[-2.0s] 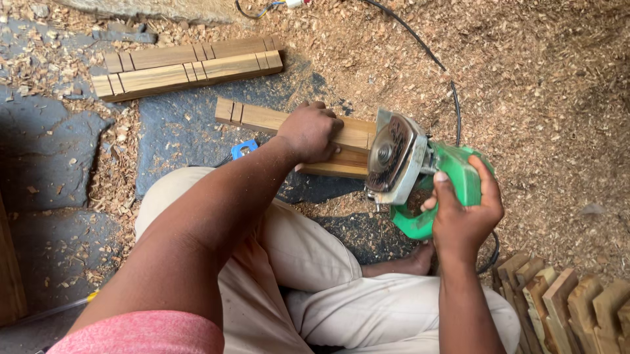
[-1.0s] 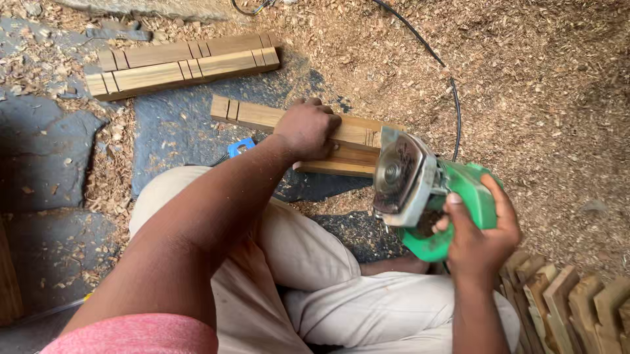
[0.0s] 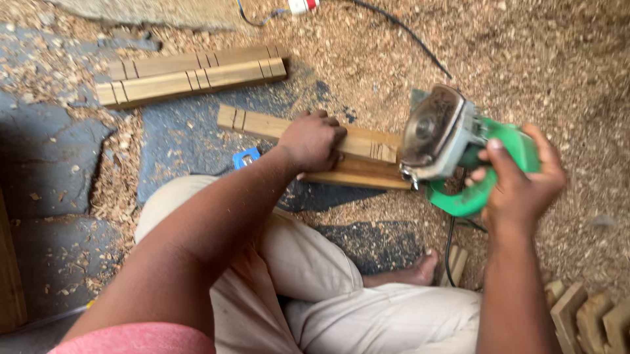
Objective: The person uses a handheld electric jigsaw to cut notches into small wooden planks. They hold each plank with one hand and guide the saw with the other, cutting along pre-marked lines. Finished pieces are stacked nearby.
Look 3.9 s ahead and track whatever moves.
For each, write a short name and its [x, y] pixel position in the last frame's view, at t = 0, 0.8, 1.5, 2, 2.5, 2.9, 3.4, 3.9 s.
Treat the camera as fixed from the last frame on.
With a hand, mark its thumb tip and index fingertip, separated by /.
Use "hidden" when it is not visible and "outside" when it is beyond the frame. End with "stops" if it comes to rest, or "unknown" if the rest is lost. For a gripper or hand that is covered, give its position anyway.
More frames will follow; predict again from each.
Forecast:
green handheld electric saw: [465, 149] [441, 185] [449, 141] [469, 223] [463, 221] [460, 220] [449, 220] [449, 227]
notched wooden plank: [309, 134] [308, 134] [302, 131] [306, 134] [303, 135] [304, 135] [304, 135] [221, 113]
left hand: [341, 157]/[335, 141] [337, 159]/[334, 138] [337, 154]/[332, 133] [316, 146]/[313, 120] [307, 148]/[309, 125] [308, 151]/[308, 125] [309, 148]/[305, 130] [238, 106]/[228, 102]
right hand: [495, 142]/[520, 121] [457, 187]/[483, 168] [476, 124]/[502, 106] [476, 208]/[495, 183] [468, 212]/[483, 183] [465, 211]/[480, 183] [459, 212]/[474, 187] [457, 214]/[473, 188]

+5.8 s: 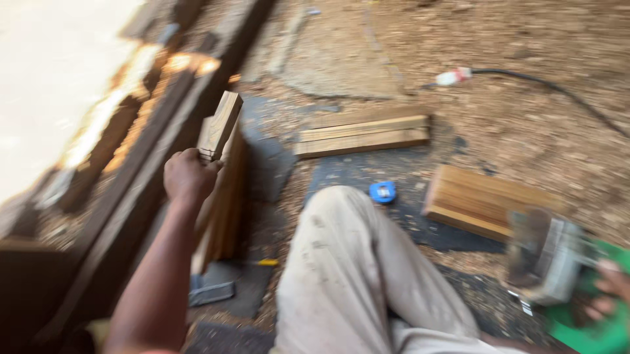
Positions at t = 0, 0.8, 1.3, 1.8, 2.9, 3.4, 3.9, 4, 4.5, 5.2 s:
green handheld electric saw: [573, 277] [608, 268] [555, 243] [554, 241] [554, 235] [552, 231] [554, 232] [552, 232] [552, 226] [551, 218]
notched wooden plank with dark grain: [209, 152] [433, 171] [420, 172] stops
left hand: [228, 163]/[210, 161] [452, 186]/[452, 176] [454, 200]/[459, 182] [455, 201]/[463, 182] [457, 203]/[466, 186] stops
right hand: [605, 279]/outside [621, 263]/outside [560, 247]/[602, 232] [563, 246]/[606, 232] [570, 235]/[615, 221] [569, 231]/[612, 217] [568, 232]/[610, 217] [569, 231]/[612, 216] [568, 225]/[611, 209] [569, 215]/[609, 199]

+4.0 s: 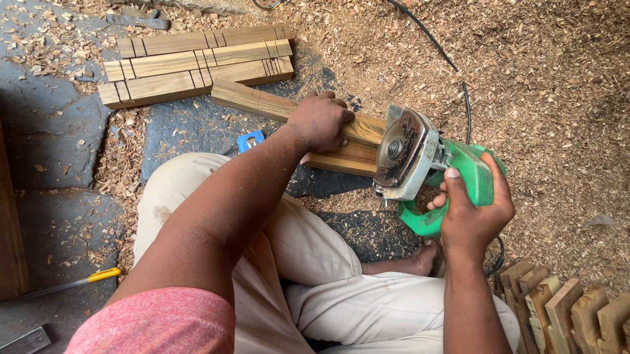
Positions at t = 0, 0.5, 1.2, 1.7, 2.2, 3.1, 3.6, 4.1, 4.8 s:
green handheld electric saw: [435, 170] [435, 165] [435, 157] [436, 149] [437, 124] [440, 189] [441, 159] [477, 149] [529, 215]
notched wooden plank with dark grain: [302, 114] [303, 113] [302, 113] [301, 114] [300, 112] [299, 112] [295, 111] [300, 112] [348, 132]
left hand: [341, 142]/[347, 123] [341, 143]/[347, 122] [341, 142]/[347, 122] [340, 142]/[345, 123] [340, 139]/[344, 124] [338, 141]/[341, 123] [338, 140]/[341, 122] [346, 134]/[338, 125] [390, 85]/[387, 47]
right hand: [451, 170]/[478, 151] [451, 165]/[478, 145] [452, 155]/[478, 135] [451, 144]/[476, 124] [457, 112]/[484, 93] [452, 196]/[480, 177] [458, 155]/[488, 138] [507, 140]/[534, 120] [557, 207]/[584, 196]

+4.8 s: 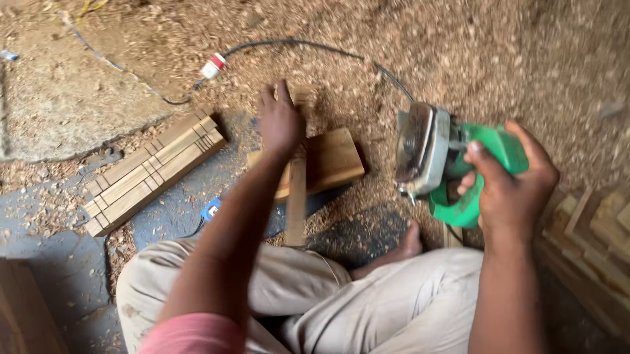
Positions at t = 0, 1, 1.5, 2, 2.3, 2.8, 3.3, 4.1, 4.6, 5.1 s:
green handheld electric saw: [459, 165] [358, 197] [353, 192] [350, 186] [347, 182] [344, 179] [345, 176] [338, 169] [335, 156] [344, 131]
notched wooden plank with dark grain: [296, 165] [251, 180] [252, 174] stops
left hand: [308, 113]/[290, 87] [279, 185]/[273, 165] [282, 182]/[280, 166] [279, 183]/[279, 166] [279, 185]/[281, 164] [280, 184]/[279, 168] stops
right hand: [472, 147]/[500, 124] [361, 194]/[378, 164] [365, 193]/[380, 166] [358, 188]/[375, 161] [355, 181]/[374, 153] [353, 177]/[370, 149] [352, 173]/[370, 145] [346, 164]/[364, 137] [342, 148]/[361, 119] [348, 117]/[366, 88]

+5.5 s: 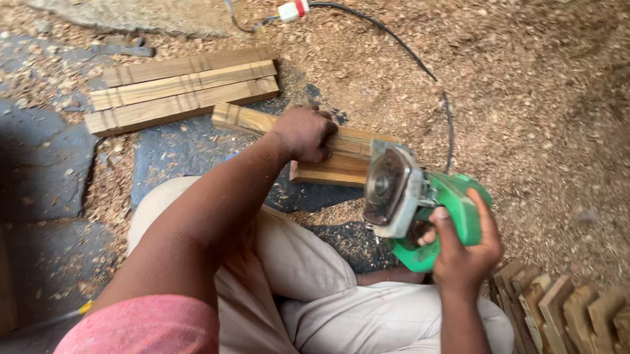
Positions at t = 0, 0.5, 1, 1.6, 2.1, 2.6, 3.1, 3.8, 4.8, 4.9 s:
green handheld electric saw: [425, 203] [420, 168] [439, 138] [466, 217] [464, 208] [426, 181] [421, 151] [440, 147] [444, 228] [442, 223]
notched wooden plank with dark grain: [300, 133] [298, 132] [296, 129] [305, 139] [300, 132] [293, 130] [286, 129] [288, 132] [208, 64] [203, 60]
left hand: [324, 153]/[326, 139] [325, 153]/[324, 139] [324, 152]/[325, 136] [318, 155]/[320, 131] [316, 152]/[326, 127] [316, 152]/[325, 128] [307, 146]/[308, 136] [310, 148]/[314, 130] [198, 52]/[196, 47] [200, 57]/[198, 43]
right hand: [439, 211]/[466, 189] [437, 164]/[464, 145] [463, 123]/[488, 104] [483, 206]/[500, 181] [480, 205]/[500, 178] [432, 182]/[457, 162] [431, 143]/[454, 123] [466, 134]/[489, 109] [451, 215]/[467, 188] [450, 213]/[466, 187]

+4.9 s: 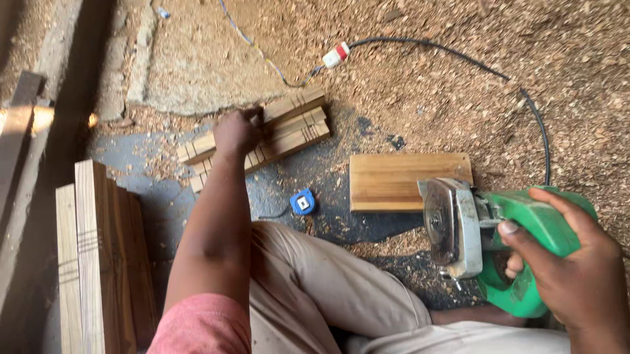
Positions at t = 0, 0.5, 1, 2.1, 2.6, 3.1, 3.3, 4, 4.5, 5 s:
green handheld electric saw: [502, 242] [500, 243] [492, 248] [503, 249] [558, 255] [484, 249] [484, 247] [467, 226] [461, 221] [461, 218]
notched wooden plank with dark grain: [252, 126] [249, 129] [245, 141] stops
pale notched wooden plank: [92, 254] [92, 254] [92, 254] [144, 211] [337, 172] [324, 182] [326, 175] [317, 178] stops
left hand: [261, 122]/[260, 112] [263, 129]/[261, 113] [194, 195]/[179, 169] [151, 243]/[136, 216] [337, 182]/[349, 168] [378, 197]/[379, 173] [375, 195]/[378, 176] [383, 197]/[377, 177] stops
right hand: [507, 229]/[529, 196] [505, 230]/[524, 198] [482, 231]/[502, 197] [497, 234]/[520, 198] [570, 241]/[603, 203] [493, 243]/[522, 209] [495, 252]/[526, 220] [477, 229]/[507, 203] [474, 222]/[507, 197] [476, 219]/[507, 193]

